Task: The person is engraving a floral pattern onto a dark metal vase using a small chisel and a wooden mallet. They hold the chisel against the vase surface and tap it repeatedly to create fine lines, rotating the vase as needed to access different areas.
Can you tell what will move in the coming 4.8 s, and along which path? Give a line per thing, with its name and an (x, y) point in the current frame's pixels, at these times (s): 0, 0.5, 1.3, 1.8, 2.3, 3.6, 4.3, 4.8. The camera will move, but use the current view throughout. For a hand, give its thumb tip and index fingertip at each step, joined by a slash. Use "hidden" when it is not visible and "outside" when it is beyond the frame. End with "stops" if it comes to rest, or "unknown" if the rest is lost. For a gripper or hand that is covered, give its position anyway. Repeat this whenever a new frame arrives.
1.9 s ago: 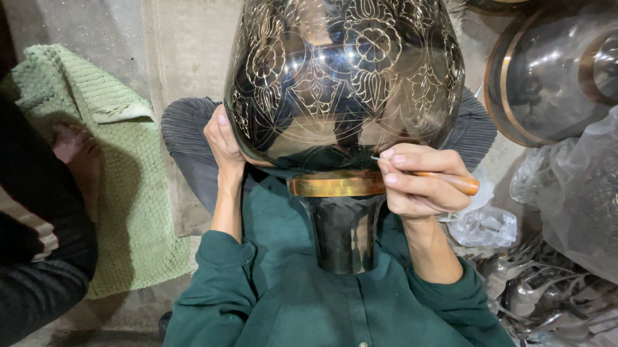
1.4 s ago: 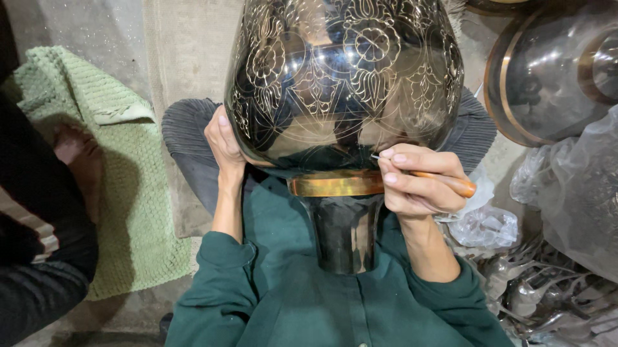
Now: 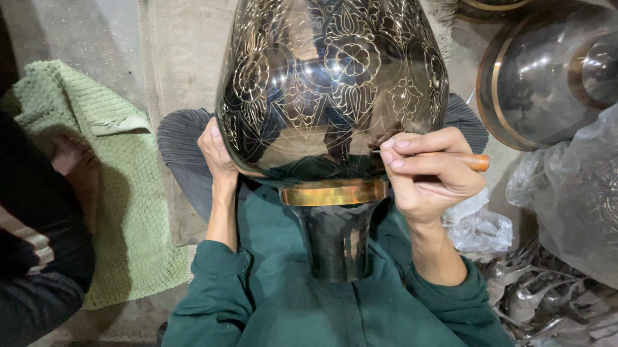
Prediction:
dark metal vase with floral engraving and brass collar: (332, 111) (331, 112) (332, 110) (332, 107) (330, 111) (330, 110) (338, 99) (341, 100)
small chisel with orange wooden handle: (438, 158) (436, 166) (414, 194) (448, 142) (443, 136) (425, 122) (416, 157) (404, 159)
left hand: (211, 124)/(230, 125) (211, 126)/(230, 125) (212, 125)/(231, 127) (221, 139)/(199, 127) (225, 142)/(208, 129) (222, 140)/(208, 128) (234, 138)/(211, 125) (237, 143)/(214, 126)
right hand: (385, 145)/(397, 162) (383, 152)/(395, 168) (370, 172)/(376, 193) (389, 150)/(400, 155) (392, 152)/(393, 157) (415, 161)/(413, 162) (366, 151)/(375, 151) (355, 145)/(363, 152)

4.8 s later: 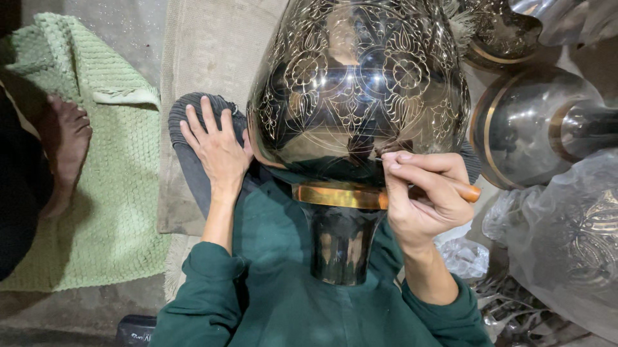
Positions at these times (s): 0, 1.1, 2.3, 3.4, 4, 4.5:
small chisel with orange wooden handle: (433, 177) (433, 181) (407, 125) (405, 118) (405, 115) (489, 112)
right hand: (385, 156)/(395, 165) (381, 165)/(388, 172) (376, 151)/(362, 151) (387, 155)/(377, 161) (404, 152)/(391, 160) (453, 152)/(452, 151)

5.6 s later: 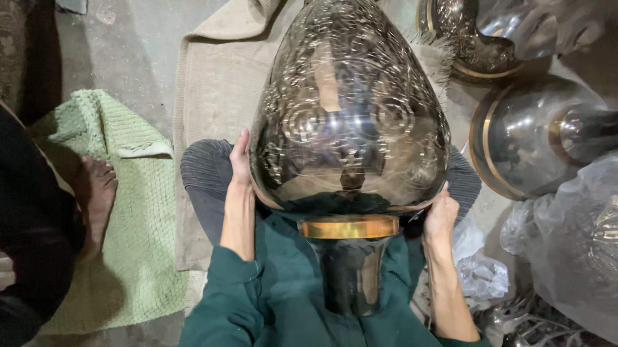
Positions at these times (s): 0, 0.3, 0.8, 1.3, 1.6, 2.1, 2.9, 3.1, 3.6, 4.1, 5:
dark metal vase with floral engraving and brass collar: (350, 137) (351, 139) (347, 133) (347, 137) (347, 140) (347, 146) stops
small chisel with orange wooden handle: hidden hidden (422, 198) (431, 206) (414, 203) (415, 206) (412, 206) (414, 205) (413, 203) (415, 210) (412, 227)
left hand: (245, 129)/(268, 120) (250, 128)/(265, 111) (232, 154)/(243, 138) (236, 168)/(221, 152) stops
right hand: (446, 181)/(423, 195) (402, 200)/(398, 196) (430, 195)/(429, 187) (392, 198)/(400, 193) (373, 188)/(383, 181) (373, 188)/(379, 188) (369, 194)/(374, 197) (369, 196)/(374, 200) (369, 195)/(374, 199) (371, 201)/(374, 206) (370, 216)/(371, 226)

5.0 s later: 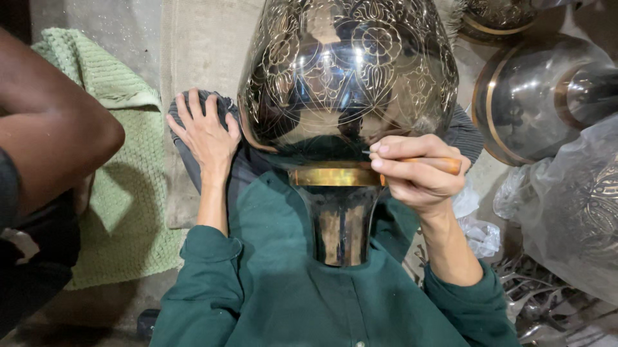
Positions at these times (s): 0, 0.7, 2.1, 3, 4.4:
small chisel with orange wooden handle: (419, 161) (416, 166) (439, 126) (438, 135) (425, 155)
right hand: (375, 152)/(377, 159) (374, 155)/(374, 162) (389, 116)/(400, 118) (389, 123)/(399, 127) (381, 138)/(389, 149)

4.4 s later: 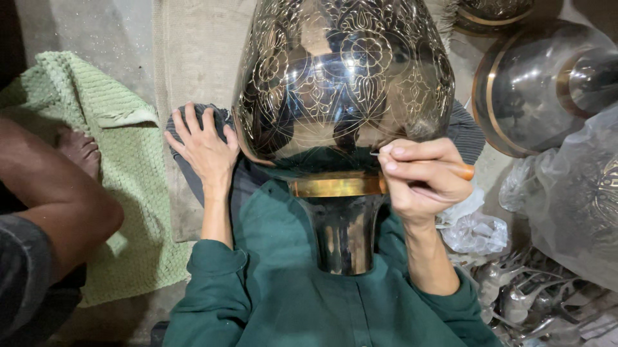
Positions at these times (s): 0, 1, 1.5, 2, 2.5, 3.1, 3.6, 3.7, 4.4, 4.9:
small chisel with orange wooden handle: (429, 165) (420, 176) (415, 182) (412, 186) (423, 133) (419, 143) (421, 139) (422, 140) (423, 142) (420, 148)
right hand: (382, 148)/(391, 160) (377, 157)/(384, 172) (374, 167)/(379, 177) (370, 169)/(374, 180) (373, 126)/(382, 131) (369, 130)/(377, 140) (369, 133)/(379, 141) (371, 133)/(380, 141) (370, 138)/(380, 146) (371, 143)/(380, 153)

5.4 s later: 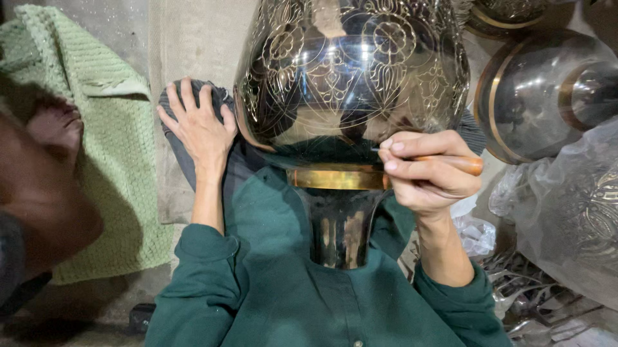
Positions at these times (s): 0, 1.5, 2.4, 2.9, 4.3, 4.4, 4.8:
small chisel with orange wooden handle: (435, 160) (451, 142) (452, 152) (449, 156) (435, 172) (431, 176) (424, 181)
right hand: (381, 149)/(389, 160) (400, 122)/(410, 138) (398, 131)/(410, 149) (398, 134)/(406, 151) (386, 153)/(393, 166) (386, 159)/(390, 170) (377, 161)/(383, 178)

